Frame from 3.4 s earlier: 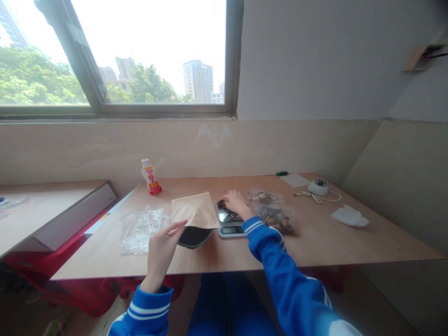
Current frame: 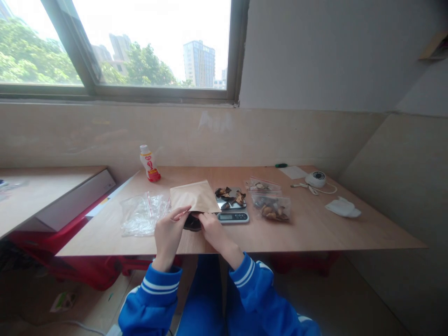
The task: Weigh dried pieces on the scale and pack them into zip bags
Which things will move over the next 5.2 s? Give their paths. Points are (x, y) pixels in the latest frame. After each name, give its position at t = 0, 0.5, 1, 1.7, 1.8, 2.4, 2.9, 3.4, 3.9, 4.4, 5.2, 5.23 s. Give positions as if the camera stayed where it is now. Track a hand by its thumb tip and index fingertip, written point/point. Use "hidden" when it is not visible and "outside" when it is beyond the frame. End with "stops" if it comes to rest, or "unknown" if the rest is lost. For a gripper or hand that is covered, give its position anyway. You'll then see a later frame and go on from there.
brown kraft paper pouch: (194, 203) (194, 203) (194, 203) (194, 199) (194, 199) (192, 194) (190, 196) (191, 196) (189, 193) stops
dark triangular dried piece: hidden hidden hidden hidden hidden hidden hidden hidden hidden (230, 189) (249, 210) (251, 214)
left hand: (188, 212)/(190, 208) (188, 212)/(190, 208) (190, 212)/(192, 208) (189, 208)/(190, 204) (187, 206)/(189, 203) (182, 202)/(184, 198) (183, 212)/(184, 208) (185, 212)/(186, 208) (186, 212)/(186, 208) (186, 213)/(187, 208) (183, 214)/(188, 207) (182, 214)/(187, 207)
right hand: (202, 222)/(193, 217) (201, 222)/(194, 221) (201, 225)/(198, 223) (193, 224)/(194, 221) (191, 222)/(191, 220) (234, 189)/(232, 192) (233, 190)/(233, 193) (237, 184)/(233, 187) (231, 188)/(228, 186) (229, 191)/(228, 188) (251, 206)/(249, 205) (252, 211)/(250, 211)

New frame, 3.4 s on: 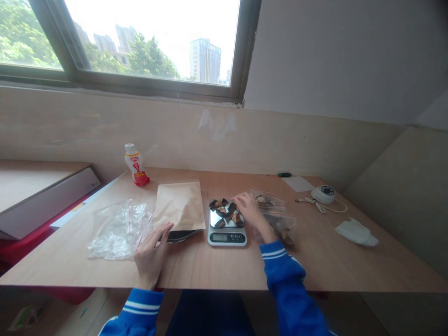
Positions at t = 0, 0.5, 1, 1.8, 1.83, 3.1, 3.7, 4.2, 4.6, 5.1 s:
clear zip bag with red seal: hidden hidden hidden hidden hidden (198, 211) (235, 234) (236, 226) (227, 225) (210, 218)
dark triangular dried piece: hidden hidden (226, 201) (248, 233) (249, 238) (264, 253) stops
left hand: (169, 232)/(171, 225) (171, 230)/(172, 224) (171, 230)/(174, 223) (168, 231)/(174, 222) (167, 232)/(174, 221) (193, 253)/(185, 240) (231, 258)/(235, 239) (224, 238)/(226, 225) (215, 231)/(214, 221) (201, 224)/(194, 219)
right hand: (235, 198)/(230, 201) (227, 200)/(224, 197) (225, 203)/(224, 199) (250, 229)/(248, 226) (251, 235)/(249, 233) (219, 248)/(215, 234) (229, 249)/(236, 256) (241, 230)/(251, 236) (240, 216)/(241, 230) (238, 218)/(235, 210)

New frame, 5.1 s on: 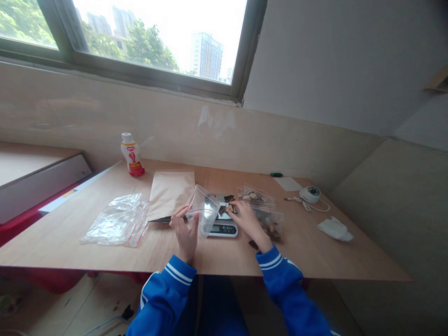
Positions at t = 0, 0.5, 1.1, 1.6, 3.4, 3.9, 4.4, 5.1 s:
clear zip bag with red seal: (205, 209) (210, 220) (203, 219) stops
bunch of dried peel pieces: (227, 207) (220, 191) (217, 200) (219, 201) (206, 220) (206, 222) (206, 222) (202, 220)
left hand: (196, 214)/(189, 209) (206, 220)/(200, 220) (196, 223)/(188, 222) (198, 222)/(190, 223) (204, 221)/(201, 214) (203, 221)/(200, 214) (202, 222)/(198, 215) (199, 223)/(196, 216)
right hand: (231, 211)/(229, 204) (226, 196)/(227, 182) (212, 218)/(212, 201) (221, 211)/(212, 204) (226, 192)/(225, 187) (239, 203)/(234, 199) (235, 200)/(234, 195) (212, 201)/(208, 196)

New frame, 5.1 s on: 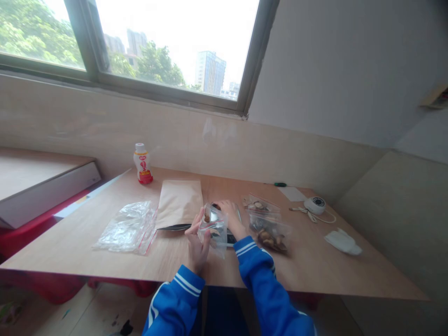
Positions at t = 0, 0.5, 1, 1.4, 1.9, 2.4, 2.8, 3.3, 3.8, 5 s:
clear zip bag with red seal: (214, 230) (213, 231) (212, 230) (221, 236) (243, 244) (232, 252) (231, 254) (227, 256) (229, 259) (232, 263)
bunch of dried peel pieces: (212, 229) (211, 226) (211, 228) (221, 239) (233, 249) (233, 258) (232, 258) (228, 260) (229, 263) (232, 267)
left hand: (208, 231)/(205, 224) (210, 229)/(207, 225) (207, 231)/(200, 227) (203, 230)/(195, 221) (242, 245)/(241, 239) (210, 234)/(212, 236) (208, 236)/(205, 232) (200, 238)/(199, 235) (202, 243)/(200, 239) (209, 246)/(207, 244)
right hand: (219, 210)/(214, 205) (225, 203)/(221, 192) (218, 227)/(222, 215) (243, 232)/(235, 228) (258, 237)/(243, 231) (260, 239)/(250, 237) (264, 241)/(256, 238) (261, 245)/(253, 241) (263, 248)/(256, 248) (263, 254)/(260, 253)

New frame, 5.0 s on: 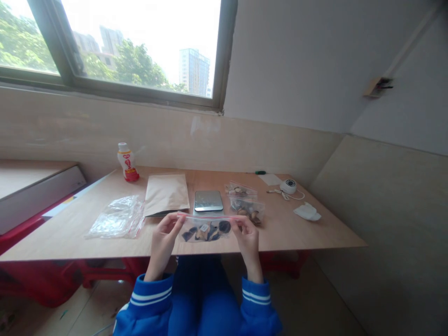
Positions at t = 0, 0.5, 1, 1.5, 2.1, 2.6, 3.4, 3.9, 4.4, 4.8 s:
left hand: (185, 217)/(185, 218) (186, 216)/(186, 217) (190, 218)/(190, 217) (190, 220)/(188, 219) (194, 222)/(193, 222) (200, 227)/(201, 218) (198, 223)/(197, 222) (202, 224)/(201, 218) (201, 222)/(201, 220) (203, 223)/(204, 221)
right hand: (231, 220)/(230, 220) (228, 217)/(228, 217) (224, 217)/(222, 218) (223, 219)/(222, 219) (220, 219)/(219, 220) (218, 220)/(214, 217) (213, 220)/(211, 219) (211, 220)/(210, 218) (210, 219)/(209, 219) (208, 220)/(209, 217)

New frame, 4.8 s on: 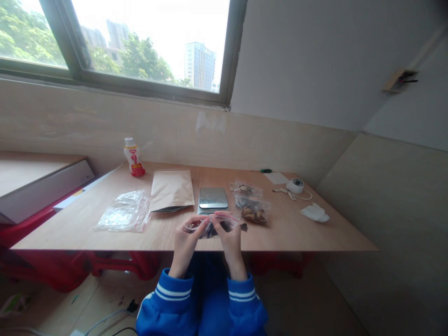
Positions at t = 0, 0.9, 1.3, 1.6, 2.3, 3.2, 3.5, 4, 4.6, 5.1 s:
brown kraft paper pouch: (172, 190) (172, 190) (172, 190) (172, 190) (172, 190) (172, 190) (174, 187) (181, 197) stops
clear zip bag with red seal: (211, 226) (217, 223) (255, 207) (255, 210) (258, 204) stops
dark triangular dried piece: (244, 227) (244, 227) (244, 227) (244, 227) (242, 225) (217, 199) stops
bunch of dried peel pieces: (211, 230) (218, 228) (255, 211) (253, 213) (258, 206) stops
left hand: (209, 220)/(209, 218) (195, 215)/(202, 212) (190, 214)/(198, 215) (189, 214)/(195, 216) (162, 216)/(165, 215) (167, 214)/(166, 203) (171, 206)/(175, 200) (177, 203)/(179, 198) (181, 214)/(184, 208) (179, 207)/(180, 203)
right hand: (213, 218)/(215, 214) (236, 210)/(236, 207) (267, 198)/(278, 198) (256, 207)/(263, 204) (243, 228)/(241, 226) (245, 211)/(244, 203) (239, 221)/(234, 213) unknown

